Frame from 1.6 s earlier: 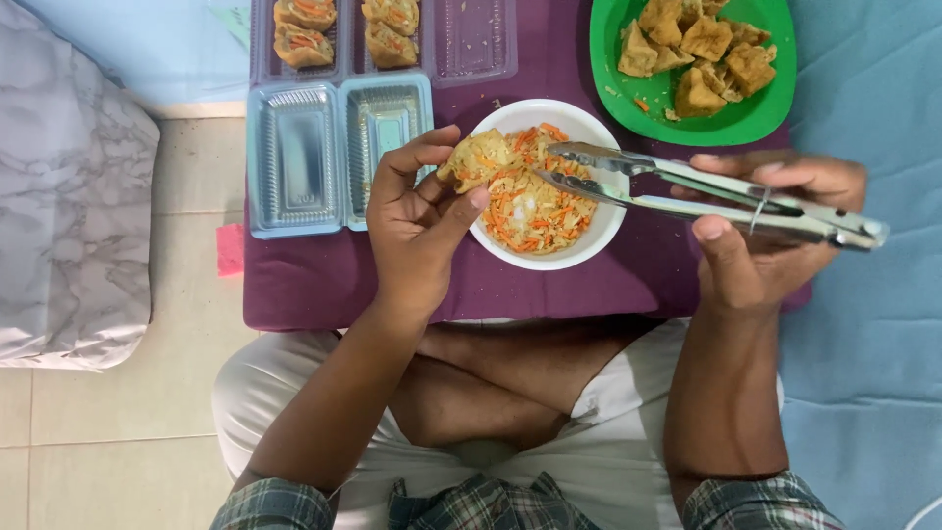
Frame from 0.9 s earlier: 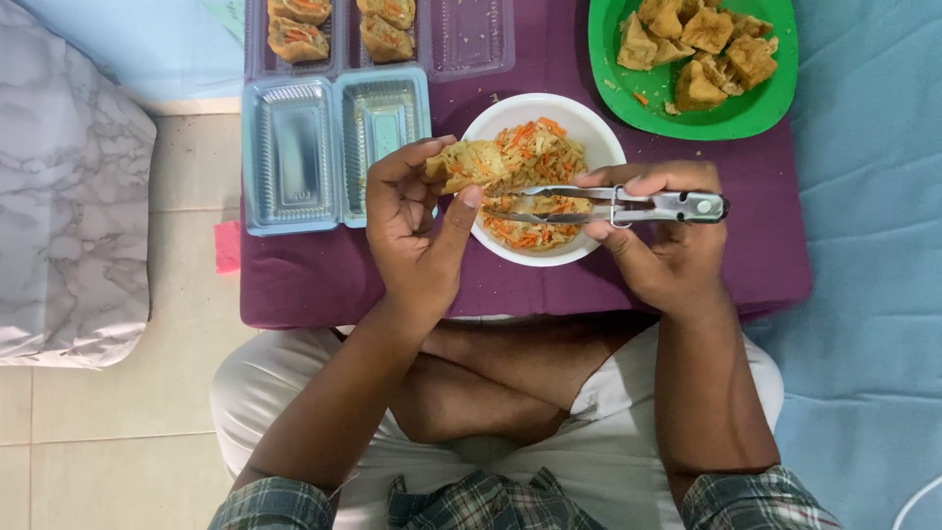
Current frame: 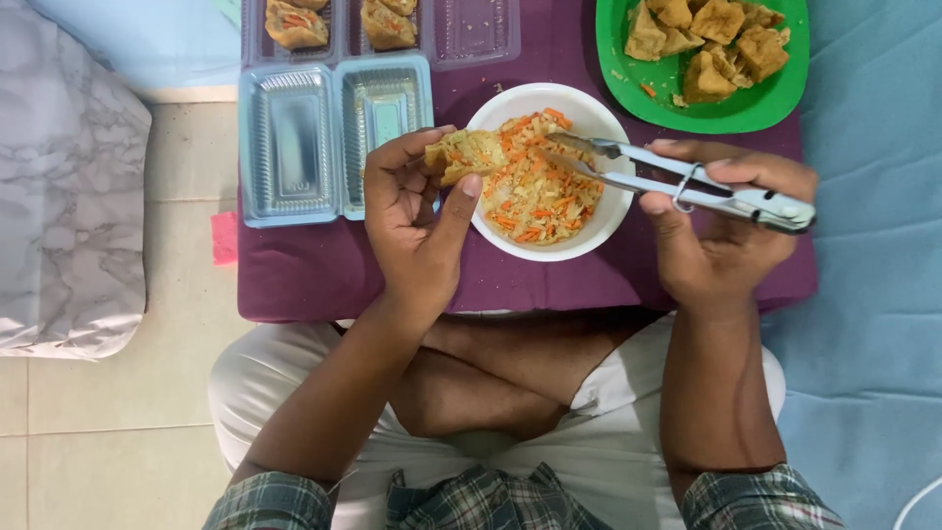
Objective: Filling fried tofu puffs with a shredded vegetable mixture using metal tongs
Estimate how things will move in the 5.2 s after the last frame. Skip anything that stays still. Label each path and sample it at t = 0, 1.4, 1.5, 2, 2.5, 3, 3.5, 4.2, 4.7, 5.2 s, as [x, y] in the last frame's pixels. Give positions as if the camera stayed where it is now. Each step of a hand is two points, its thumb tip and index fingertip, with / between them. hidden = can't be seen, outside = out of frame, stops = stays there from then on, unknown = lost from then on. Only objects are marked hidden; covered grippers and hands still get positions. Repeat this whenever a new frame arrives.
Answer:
metal tongs: [674, 181] [675, 166] [672, 165] [684, 173] [685, 158] [672, 151] [735, 156] [721, 179] [718, 179] [712, 183]
stuffed fried tofu puff: [465, 153] [464, 155] [465, 155] [463, 156] [464, 156] [466, 158] [481, 164] [500, 175] stops
left hand: [477, 186]/[431, 140] [477, 187]/[431, 141] [476, 187]/[432, 141] [476, 188]/[433, 143] [477, 187]/[434, 141] [478, 189]/[436, 143] [487, 200]/[443, 151] [506, 211]/[463, 178] [503, 209]/[463, 187] [504, 209]/[466, 189]
right hand: [646, 191]/[728, 169] [647, 189]/[726, 146] [648, 187]/[724, 144] [664, 195]/[741, 148] [672, 170]/[745, 131] [673, 144]/[733, 119] [773, 162]/[841, 138] [754, 203]/[822, 172] [740, 192]/[817, 170] [729, 192]/[807, 175]

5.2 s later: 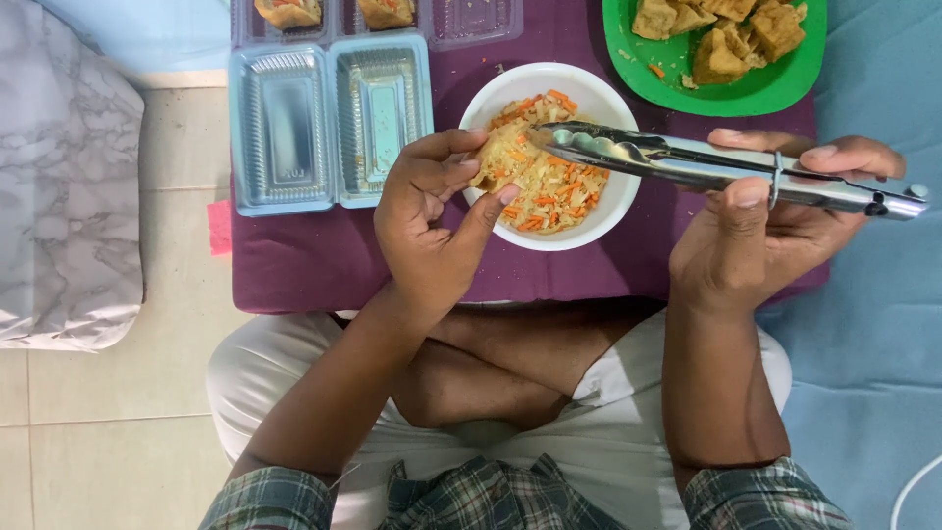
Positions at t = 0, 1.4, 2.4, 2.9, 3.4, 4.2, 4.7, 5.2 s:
metal tongs: [727, 168] [731, 174] [724, 226] [718, 235] [620, 273] [578, 280] [630, 261] [585, 284]
left hand: [507, 196]/[467, 174] [508, 197]/[467, 179] [509, 201]/[460, 181] [509, 201]/[458, 188] [511, 192]/[466, 178] [500, 192]/[483, 185] [510, 186]/[480, 187] [498, 191]/[481, 193]
right hand: [745, 178]/[829, 159] [754, 189]/[843, 162] [717, 252]/[832, 239] [702, 253]/[806, 255] [598, 299]/[675, 317] [544, 300]/[610, 318] [605, 283]/[672, 300] [556, 301]/[616, 320]

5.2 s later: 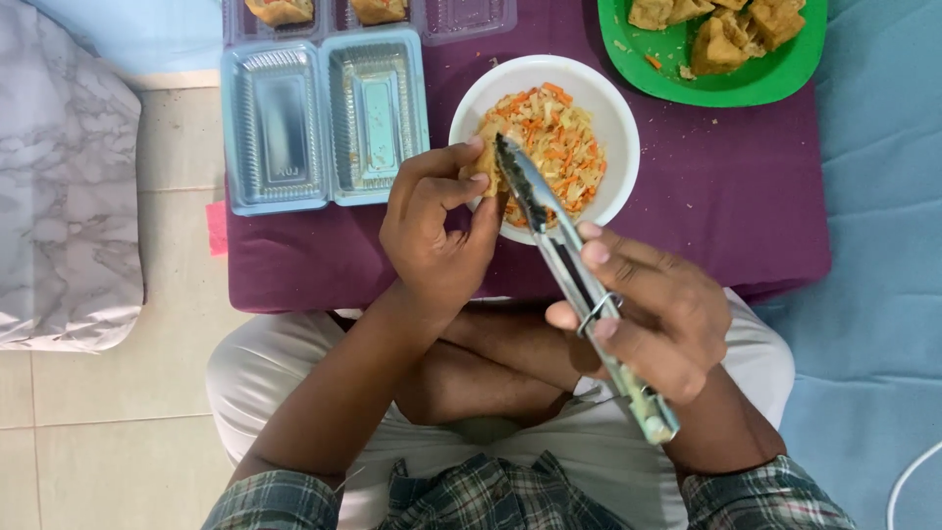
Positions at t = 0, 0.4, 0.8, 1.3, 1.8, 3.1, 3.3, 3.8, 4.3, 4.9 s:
metal tongs: [580, 286] [678, 265] [632, 137] [597, 125] stops
stuffed fried tofu puff: [490, 158] [487, 155] [466, 146] [492, 163] [529, 222] outside outside outside [526, 42] [559, 173]
left hand: [492, 190]/[473, 194] [497, 183]/[455, 178] [480, 183]/[422, 173] [490, 201]/[439, 164] [515, 252]/[481, 200] outside outside outside [491, 72]/outside [532, 205]/[486, 112]
right hand: [551, 302]/[611, 323] [662, 285]/[773, 297] [646, 146]/[694, 74] [643, 168]/[726, 118] [541, 276]/[569, 189] outside outside outside [553, 79]/[548, 20] [561, 187]/[595, 131]

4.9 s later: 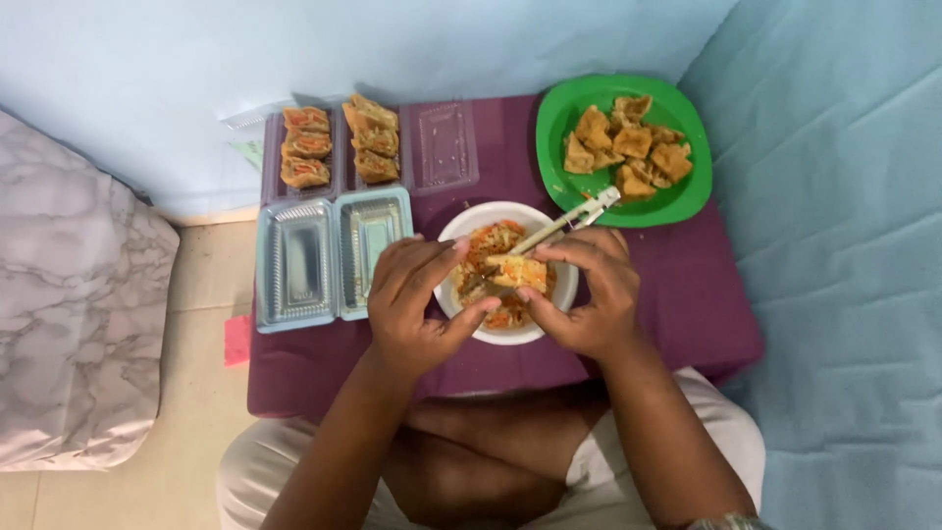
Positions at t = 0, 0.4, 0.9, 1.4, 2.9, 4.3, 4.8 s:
stuffed fried tofu puff: [518, 272] [513, 272] [507, 268] [504, 257] [498, 256] [502, 257] [496, 251]
left hand: [499, 296]/[461, 236] [504, 293]/[484, 241] [493, 286]/[461, 238] [492, 275]/[472, 242] [514, 301]/[479, 237] [484, 273]/[472, 234] [475, 264]/[470, 249]
right hand: [521, 283]/[539, 244] [515, 282]/[534, 241] [520, 289]/[550, 240] [514, 287]/[551, 263] [506, 279]/[517, 273] [529, 265]/[541, 260] [516, 275]/[529, 267]

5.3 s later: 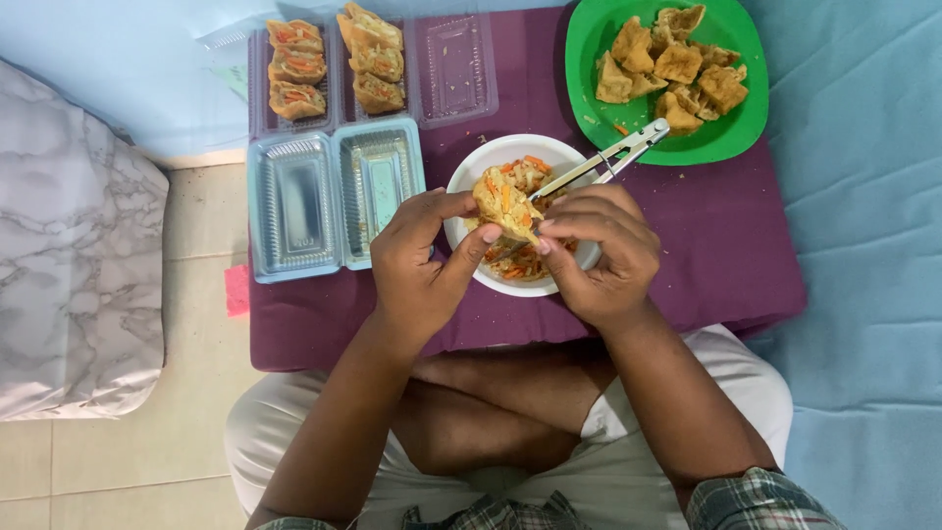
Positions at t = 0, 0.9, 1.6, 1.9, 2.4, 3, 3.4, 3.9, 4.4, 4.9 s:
stuffed fried tofu puff: [506, 206] [509, 209] [517, 201] [521, 201] [519, 214] [521, 222] [529, 214] [523, 214] [519, 217] [524, 211]
left hand: [495, 225]/[474, 201] [492, 227]/[481, 199] [500, 235]/[493, 189] [494, 231]/[498, 190] [481, 225]/[498, 195] [481, 217]/[491, 192] [491, 224]/[481, 211] [498, 226]/[489, 218] stops
right hand: [535, 230]/[543, 221] [513, 244]/[535, 210] [532, 223]/[541, 209] [533, 221]/[558, 215] [521, 230]/[594, 183] [520, 242]/[570, 186] [527, 235]/[577, 188] stops

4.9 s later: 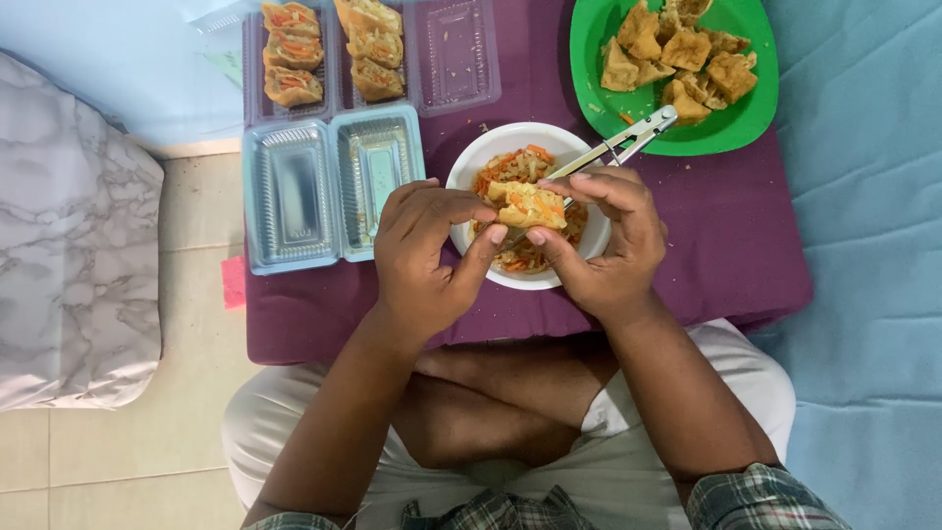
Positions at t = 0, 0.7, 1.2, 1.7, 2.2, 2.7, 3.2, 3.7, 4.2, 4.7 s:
stuffed fried tofu puff: [528, 205] [529, 202] [550, 179] [540, 191] [539, 192] [539, 194] [525, 212] [524, 211] [525, 208] [519, 214]
right hand: [528, 225]/[576, 181] [527, 224]/[578, 180] [554, 208]/[605, 168] [545, 214]/[598, 172] [545, 217]/[597, 175] [543, 218]/[595, 179] [526, 231]/[570, 191] [525, 229]/[567, 189] [526, 228]/[567, 191] [519, 231]/[560, 194]

